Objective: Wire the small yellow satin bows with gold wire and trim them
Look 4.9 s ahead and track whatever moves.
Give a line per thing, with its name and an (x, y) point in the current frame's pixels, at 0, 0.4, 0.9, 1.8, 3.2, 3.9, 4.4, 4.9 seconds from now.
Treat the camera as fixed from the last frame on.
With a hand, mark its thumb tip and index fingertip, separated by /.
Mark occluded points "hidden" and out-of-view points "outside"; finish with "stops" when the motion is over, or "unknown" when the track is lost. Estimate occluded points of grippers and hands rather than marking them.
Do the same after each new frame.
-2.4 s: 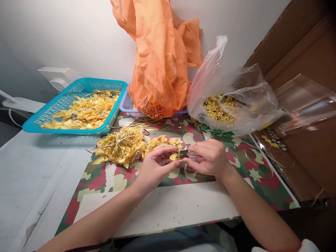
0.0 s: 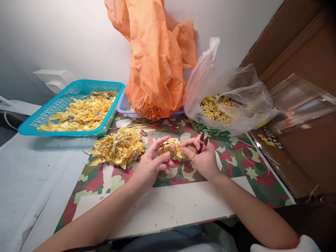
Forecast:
pink thread snips: (203, 143) (196, 146) (193, 149) (189, 156) (196, 140) stops
left hand: (173, 153)/(169, 137) (180, 163)/(174, 142) (182, 161)/(173, 146) (182, 163)/(175, 145) unknown
right hand: (182, 147)/(198, 150) (184, 153)/(196, 152) (180, 157)/(192, 155) (181, 157)/(183, 158) unknown

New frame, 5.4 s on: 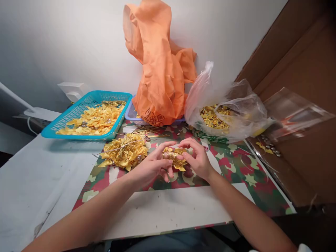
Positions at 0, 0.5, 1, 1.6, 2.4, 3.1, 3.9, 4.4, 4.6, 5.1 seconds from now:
pink thread snips: (202, 148) (202, 148) (202, 148) (202, 148) (202, 148) (200, 147) (197, 146) (185, 158) (184, 160) (184, 162)
small bunch of yellow satin bows: (174, 157) (172, 159) (170, 163) (173, 170) (173, 164) (169, 162) stops
left hand: (175, 161)/(176, 144) (174, 164)/(170, 145) (177, 164)/(172, 147) (180, 171)/(179, 153) (174, 164)/(179, 155) (176, 161)/(177, 165) (174, 160)/(170, 170) (176, 163)/(172, 171) (176, 164)/(171, 173) (176, 165)/(171, 176)
right hand: (183, 152)/(179, 150) (182, 156)/(179, 159) (178, 162)/(176, 160) (177, 165)/(176, 163) (207, 115)/(205, 122) (177, 151)/(173, 151) (197, 145)/(195, 148) (186, 159)/(180, 158) (185, 160)/(181, 159) (184, 161)/(181, 164)

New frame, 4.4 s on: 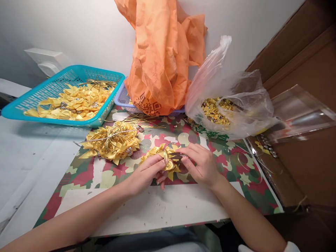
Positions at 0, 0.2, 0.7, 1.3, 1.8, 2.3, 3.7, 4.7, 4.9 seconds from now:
pink thread snips: (181, 156) (180, 157) (180, 160) (184, 158) (184, 163) (184, 165) (181, 161) (191, 160) (186, 163)
left hand: (171, 160)/(166, 168) (171, 162)/(164, 170) (171, 163)/(164, 173) (168, 165)/(163, 170) (169, 162)/(165, 170) (170, 159)/(166, 169) (171, 160)/(165, 169) (177, 168)/(172, 177) (179, 171)/(177, 178)
right hand: (183, 157)/(176, 154) (182, 158)/(176, 156) (180, 159)/(177, 160) (184, 159)/(179, 153) (183, 165)/(179, 157) (184, 165)/(180, 159) (181, 162)/(181, 157) (174, 164)/(172, 160) (174, 167)/(172, 167)

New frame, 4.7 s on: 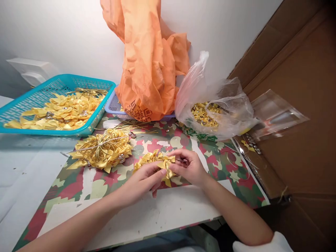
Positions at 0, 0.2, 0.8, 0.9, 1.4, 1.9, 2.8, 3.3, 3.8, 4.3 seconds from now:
pink thread snips: (183, 162) (179, 166) (172, 167) (172, 166) (218, 119) (243, 102) (191, 151) (180, 159) (173, 160) (174, 161)
small bunch of yellow satin bows: (155, 165) (155, 163) (153, 158) (153, 159) (162, 165) (159, 163) (156, 162) (152, 160) stops
left hand: (169, 170)/(165, 180) (171, 173)/(170, 181) (174, 169)/(168, 158) (172, 163)/(166, 157) (167, 164)/(163, 156) (163, 163)/(159, 158) (163, 157)/(158, 156) (165, 163)/(165, 155) (167, 167)/(166, 156) (166, 166)/(166, 154)
right hand: (166, 167)/(164, 163) (166, 170)/(165, 170) (166, 162)/(165, 166) (165, 162)/(165, 165) (213, 122)/(217, 120) (221, 106)/(235, 108) (177, 158)/(186, 157) (171, 162)/(179, 160) stops

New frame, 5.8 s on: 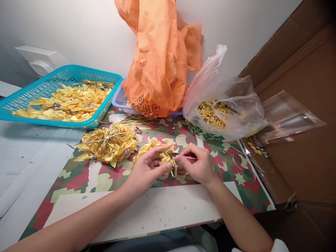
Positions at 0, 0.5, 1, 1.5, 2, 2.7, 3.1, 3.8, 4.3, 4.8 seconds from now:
pink thread snips: (183, 157) (196, 150) (201, 147) (189, 152) (225, 102) (200, 157) (191, 145) (188, 171) (186, 166) (180, 156)
small bunch of yellow satin bows: (158, 154) (160, 155) (160, 154) (164, 158) (163, 155) (158, 156) stops
left hand: (174, 163)/(171, 147) (173, 161)/(167, 146) (169, 155)/(165, 143) (173, 161)/(167, 143) (169, 158)/(167, 145) (170, 157)/(168, 152) (169, 156)/(165, 154) (171, 160)/(167, 156) (170, 157)/(167, 158) (169, 157)/(166, 156)
right hand: (177, 155)/(184, 160) (182, 154)/(188, 154) (183, 153)/(185, 156) (180, 150)/(179, 149) (213, 108)/(216, 109) (173, 158)/(191, 160) (196, 145)/(188, 152) (170, 165)/(166, 166) (174, 173)/(168, 164) (182, 150)/(191, 165)

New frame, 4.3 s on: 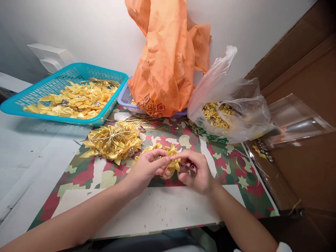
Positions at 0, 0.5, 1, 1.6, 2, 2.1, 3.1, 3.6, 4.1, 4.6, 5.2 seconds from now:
pink thread snips: (191, 167) (185, 157) (184, 156) (182, 158) (182, 159) (182, 159) (185, 152) (185, 157) stops
left hand: (175, 157)/(171, 158) (173, 157)/(170, 156) (175, 159)/(171, 157) (175, 162)/(172, 157) (175, 160)/(172, 157) (175, 160)/(172, 157) (173, 157)/(170, 156) (173, 156)/(165, 154) (173, 157)/(169, 153) stops
right hand: (179, 173)/(172, 164) (187, 151)/(195, 166) (187, 149)/(197, 164) (183, 151)/(195, 166) (183, 153)/(195, 168) (183, 153)/(194, 168) (186, 148)/(195, 163) (181, 159)/(185, 161) (176, 159)/(187, 158) (177, 159)/(188, 158) (178, 159)/(189, 161)

